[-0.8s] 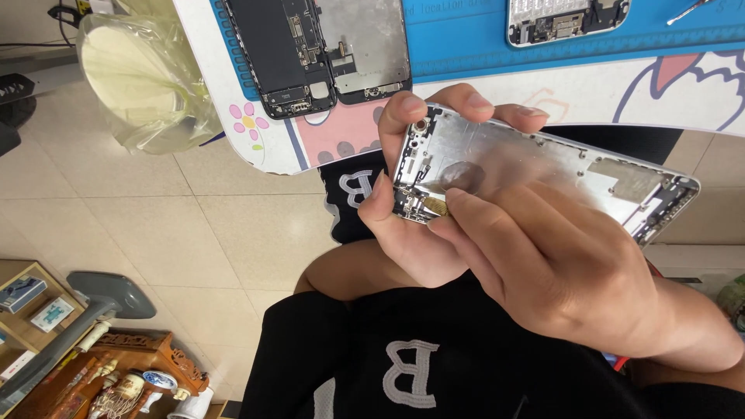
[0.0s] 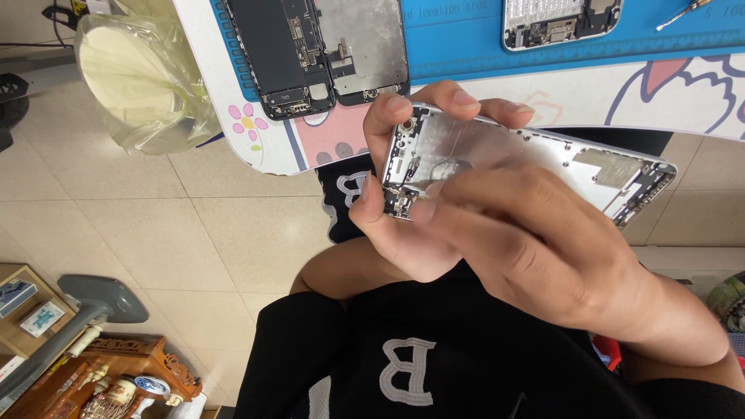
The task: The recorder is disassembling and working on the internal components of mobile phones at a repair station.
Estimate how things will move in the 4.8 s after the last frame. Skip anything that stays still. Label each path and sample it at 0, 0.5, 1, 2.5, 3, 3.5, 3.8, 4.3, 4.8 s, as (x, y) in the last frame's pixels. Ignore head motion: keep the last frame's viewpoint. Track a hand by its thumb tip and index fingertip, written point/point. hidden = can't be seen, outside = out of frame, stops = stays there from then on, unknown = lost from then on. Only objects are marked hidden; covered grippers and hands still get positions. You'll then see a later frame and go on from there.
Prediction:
silver phone back housing: (526, 175) (517, 171) (527, 178) (498, 174) (327, 115) (306, 55) (314, 49) (323, 58) (323, 58)
brass precision screwdriver: hidden hidden (449, 216) (541, 252) (674, 79) (619, 49) (606, 66) (645, 41) (618, 46)
left hand: (362, 173)/(423, 129) (366, 175)/(424, 130) (367, 178)/(430, 139) (341, 149)/(407, 99) outside outside outside outside outside
right hand: (438, 235)/(430, 207) (451, 218)/(445, 201) (456, 228)/(470, 193) (503, 241)/(576, 212) (699, 66)/outside (634, 46)/(634, 20) (617, 57)/(620, 25) (674, 43)/(649, 55) (604, 63)/(603, 61)

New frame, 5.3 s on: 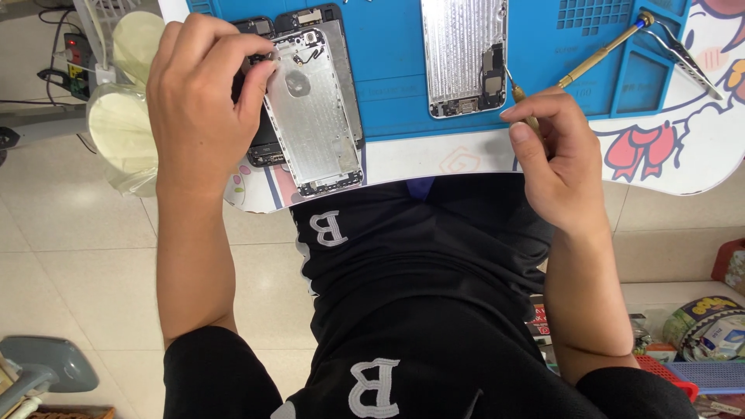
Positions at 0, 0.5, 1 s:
left hand: (267, 69)/(262, 60) (290, 78)/(282, 66) (290, 63)/(282, 61)
right hand: (515, 127)/(517, 121) (504, 136)/(508, 124) (502, 137)/(509, 125)

